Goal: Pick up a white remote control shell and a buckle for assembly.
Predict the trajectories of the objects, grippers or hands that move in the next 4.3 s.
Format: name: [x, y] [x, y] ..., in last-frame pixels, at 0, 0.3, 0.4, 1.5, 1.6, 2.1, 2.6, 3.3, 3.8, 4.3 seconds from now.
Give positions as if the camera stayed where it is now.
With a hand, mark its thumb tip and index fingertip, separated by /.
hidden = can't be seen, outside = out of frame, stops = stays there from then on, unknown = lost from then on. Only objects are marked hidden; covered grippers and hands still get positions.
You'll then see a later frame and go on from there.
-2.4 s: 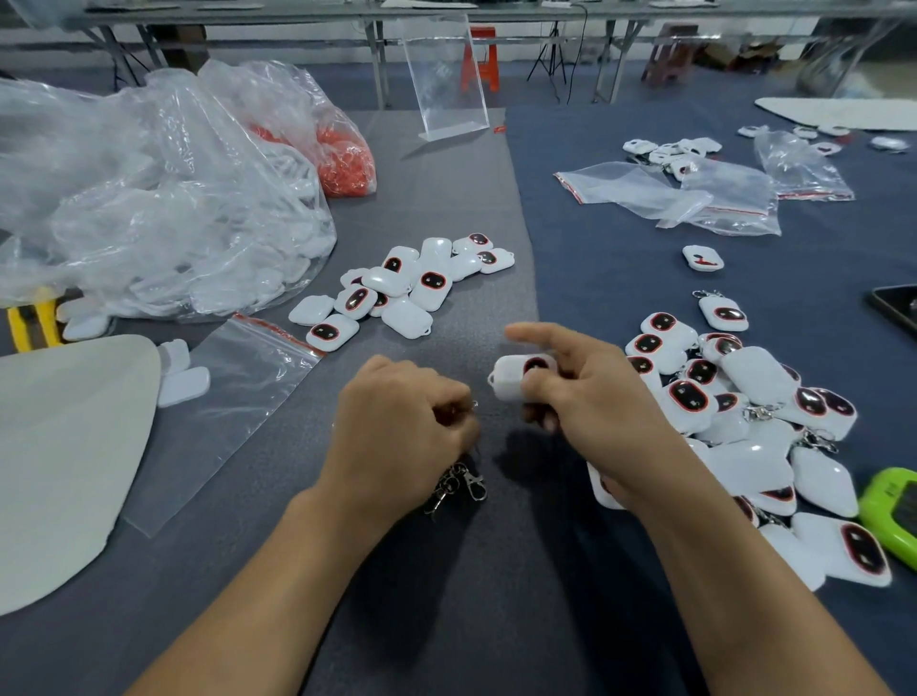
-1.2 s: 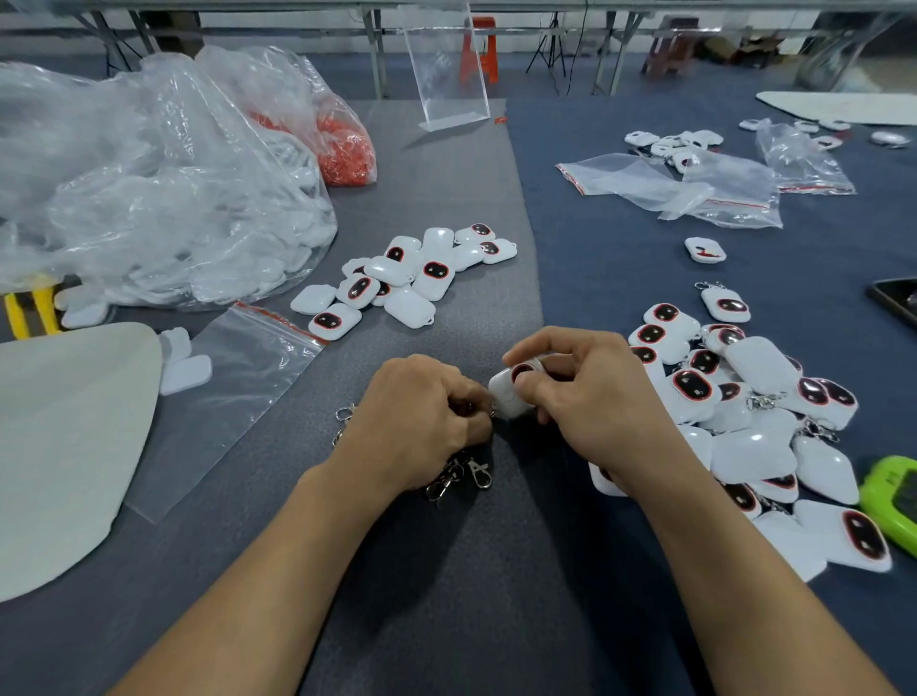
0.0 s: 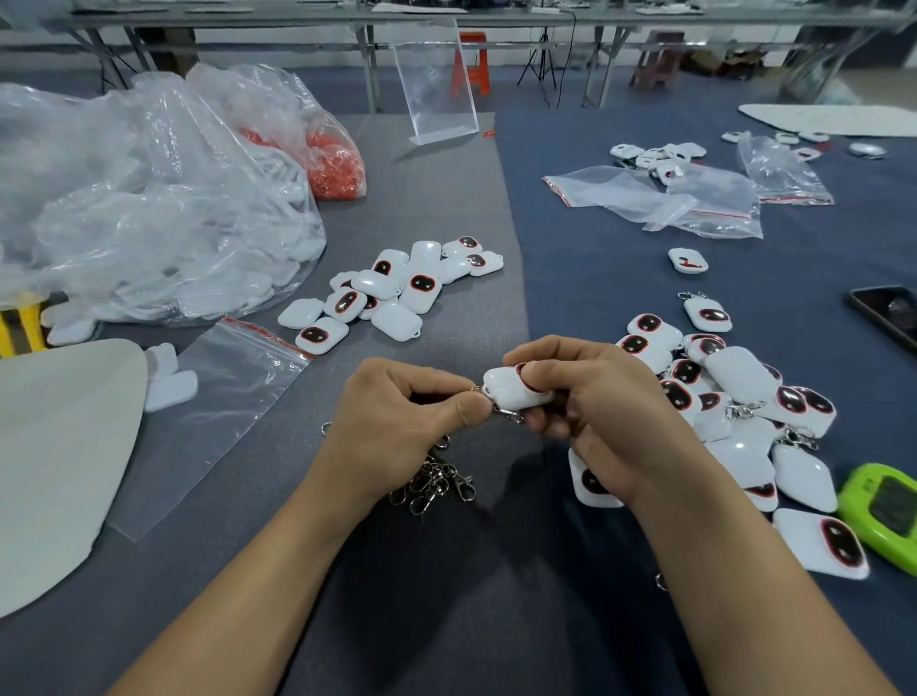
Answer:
white remote control shell: [516, 386] [507, 391] [500, 386] [520, 368] [518, 368] [518, 370] [526, 365] [517, 370] [498, 372] [527, 368]
metal keychain buckle: [500, 409] [489, 424] [483, 414] [494, 409] [488, 409] [485, 393] [504, 378] [485, 382] [465, 400] [478, 378]
left hand: [493, 398]/[490, 385] [482, 425]/[480, 422] [477, 410]/[474, 402] [500, 388]/[516, 395] [496, 390]/[513, 405] [493, 392]/[496, 413] [511, 389]/[523, 392] [503, 382]/[517, 397] [473, 406]/[461, 426] [485, 383]/[484, 369]
right hand: [522, 379]/[505, 371] [506, 376]/[494, 369] [502, 373]/[490, 364] [527, 356]/[509, 345] [523, 357]/[505, 346] [529, 352]/[510, 343] [529, 358]/[509, 346] [526, 359]/[505, 352] [516, 344]/[498, 334] [541, 344]/[522, 347]

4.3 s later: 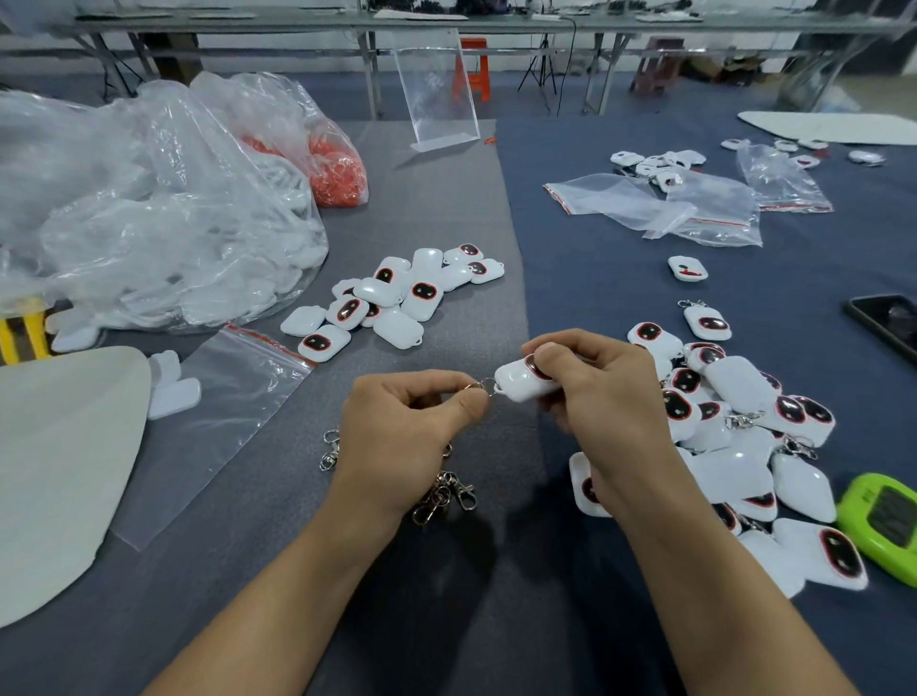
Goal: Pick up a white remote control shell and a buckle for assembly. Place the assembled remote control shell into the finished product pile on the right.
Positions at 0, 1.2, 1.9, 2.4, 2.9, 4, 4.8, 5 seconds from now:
white remote control shell: [527, 377] [634, 402] stops
white remote control shell: [398, 329] [398, 329] [491, 388] [511, 396] [507, 401] [522, 402] [533, 397] [533, 403]
white remote control shell: [421, 297] [421, 297] [458, 359] [467, 359] stops
metal keychain buckle: hidden hidden [392, 417] [407, 416] [456, 403] [459, 396] [472, 394] [480, 400]
left hand: [486, 392]/[485, 379] [410, 396]/[427, 384] [377, 394]/[402, 384] [399, 407]/[407, 408] [450, 393]/[457, 383] [455, 403]/[461, 397] [476, 406]/[477, 389] [475, 405]/[483, 390]
right hand: [541, 354]/[522, 357] [453, 381]/[419, 324] [508, 368]/[484, 351] [507, 403]/[515, 377] [457, 412]/[469, 410] [464, 396]/[473, 404] [473, 395]/[473, 393] [479, 401]/[481, 402]

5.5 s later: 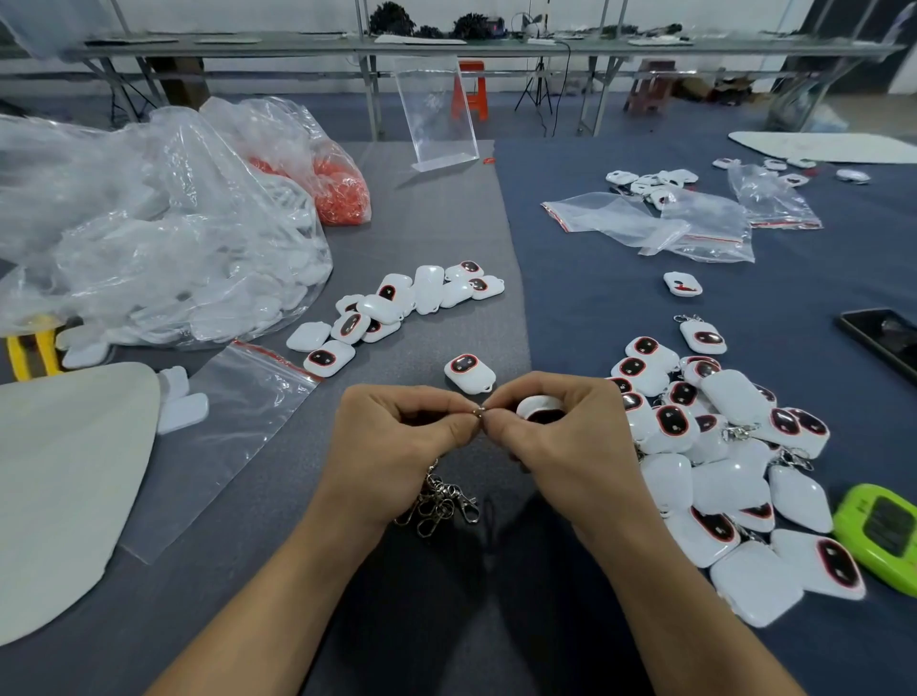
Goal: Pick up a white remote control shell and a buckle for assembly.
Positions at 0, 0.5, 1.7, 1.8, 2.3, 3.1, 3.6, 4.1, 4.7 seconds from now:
white remote control shell: [540, 410] [544, 413] [535, 434] [534, 434] [529, 433] [529, 402] [512, 427] [510, 430] [519, 426]
metal keychain buckle: [480, 413] [483, 425] [478, 432] [477, 432] [470, 438] [491, 458] [487, 455] [488, 456] [487, 435]
left hand: [478, 424]/[484, 405] [476, 429]/[483, 420] [472, 444]/[481, 432] [472, 445]/[481, 434] [463, 454]/[471, 446] [496, 455]/[492, 450] [488, 462]/[494, 456] [486, 463]/[500, 446] [481, 440]/[485, 431]
right hand: [480, 415]/[480, 412] [484, 419]/[484, 417] [478, 442]/[479, 439] [477, 443]/[477, 440] [467, 449]/[473, 445] [516, 414]/[494, 396] [506, 408]/[502, 406] [502, 418]/[497, 420] [520, 411]/[512, 419]

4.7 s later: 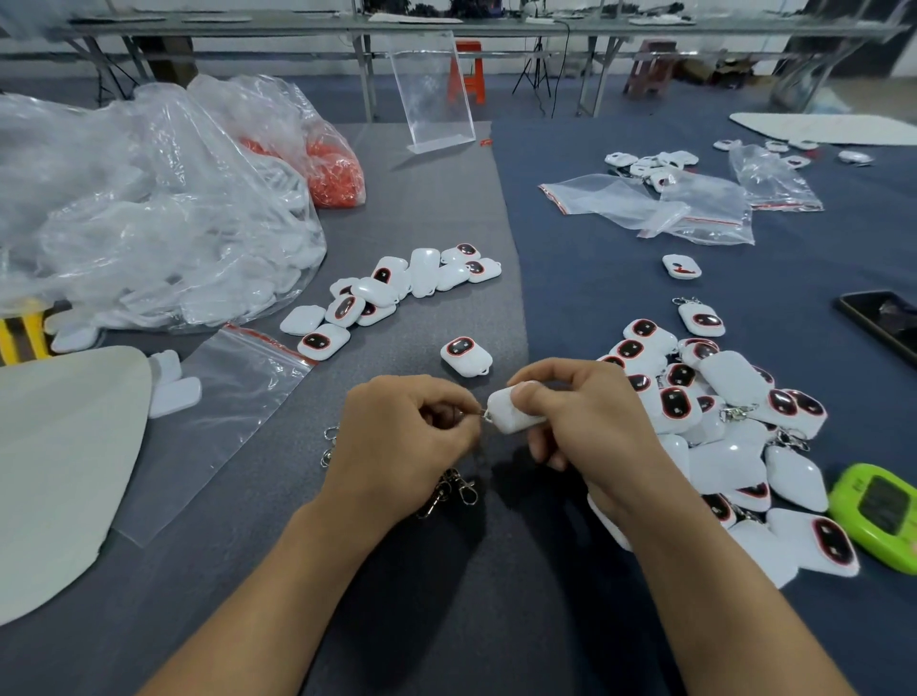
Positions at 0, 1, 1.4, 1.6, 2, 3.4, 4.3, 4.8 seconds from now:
white remote control shell: [516, 408] [518, 384] [522, 384] [519, 383] [505, 395] [528, 395] [527, 393] [508, 388]
metal keychain buckle: [483, 416] [482, 374] [487, 382] [486, 381] [480, 418] [482, 413] [487, 407] [493, 405]
left hand: [477, 421]/[481, 412] [495, 398]/[492, 360] [500, 398]/[481, 345] [494, 397]/[491, 378] [488, 424]/[488, 424] [494, 420]/[503, 415] [501, 416]/[503, 399] [481, 409]/[474, 440]
right hand: [516, 393]/[509, 400] [518, 373]/[500, 371] [522, 371]/[507, 370] [521, 371]/[506, 368] [497, 383]/[489, 383] [526, 380]/[511, 377] [524, 378]/[508, 377] [495, 375]/[480, 365]

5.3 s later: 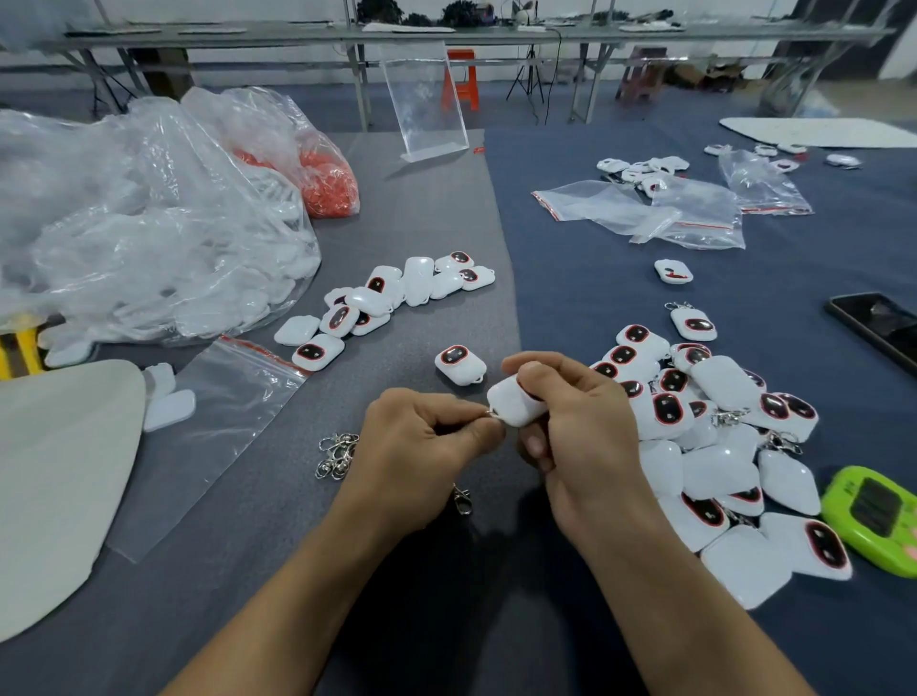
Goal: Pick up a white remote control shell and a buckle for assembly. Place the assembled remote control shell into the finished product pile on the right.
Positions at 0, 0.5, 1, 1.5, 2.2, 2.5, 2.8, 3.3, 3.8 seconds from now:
white remote control shell: [517, 399] [568, 375] [622, 444] stops
white remote control shell: [460, 364] [460, 364] [460, 364] [474, 402] [497, 404] [494, 409] [489, 412] [508, 401] [506, 399]
metal keychain buckle: [491, 413] [521, 420] hidden hidden hidden hidden hidden hidden hidden
metal keychain buckle: hidden hidden [434, 430] [415, 388] [460, 402] [452, 400] [446, 404] [456, 391] [456, 391]
left hand: [503, 421]/[515, 413] [450, 400]/[450, 406] [434, 430]/[443, 411] [410, 386]/[408, 390] [445, 403]/[470, 380] [454, 394]/[452, 384] [437, 401]/[452, 384] [452, 397]/[454, 387] [450, 389]/[459, 382]
right hand: [523, 375]/[504, 374] [569, 348]/[577, 338] [529, 381]/[496, 335] [484, 430]/[446, 372] [460, 404]/[449, 388] [450, 406]/[447, 402] [445, 405]/[441, 392] [458, 388]/[449, 388] [461, 385]/[452, 388]

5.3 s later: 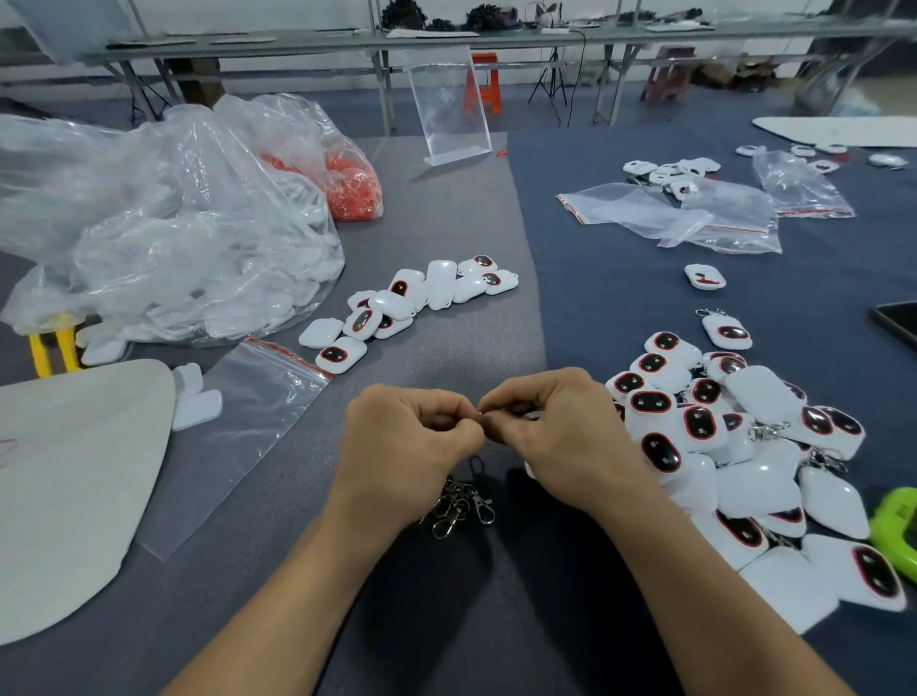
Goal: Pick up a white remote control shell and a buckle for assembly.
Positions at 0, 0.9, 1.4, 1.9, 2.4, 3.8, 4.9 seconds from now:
white remote control shell: [532, 438] [513, 406] [513, 412] [511, 417] [515, 420] [497, 404] [502, 383]
metal keychain buckle: [480, 419] [480, 429] [485, 436] [485, 441] [487, 438] [471, 432] [472, 400]
left hand: [477, 428]/[487, 424] [480, 436]/[500, 429] [480, 438]/[495, 429] [478, 439]/[491, 431] [491, 445]/[499, 439] [479, 424]/[473, 418] [483, 415]/[478, 415]
right hand: [479, 412]/[468, 417] [511, 419]/[503, 389] [511, 423]/[497, 397] [498, 416]/[494, 406] [509, 422]/[493, 413] [492, 411]/[478, 384] [496, 388]/[487, 360]

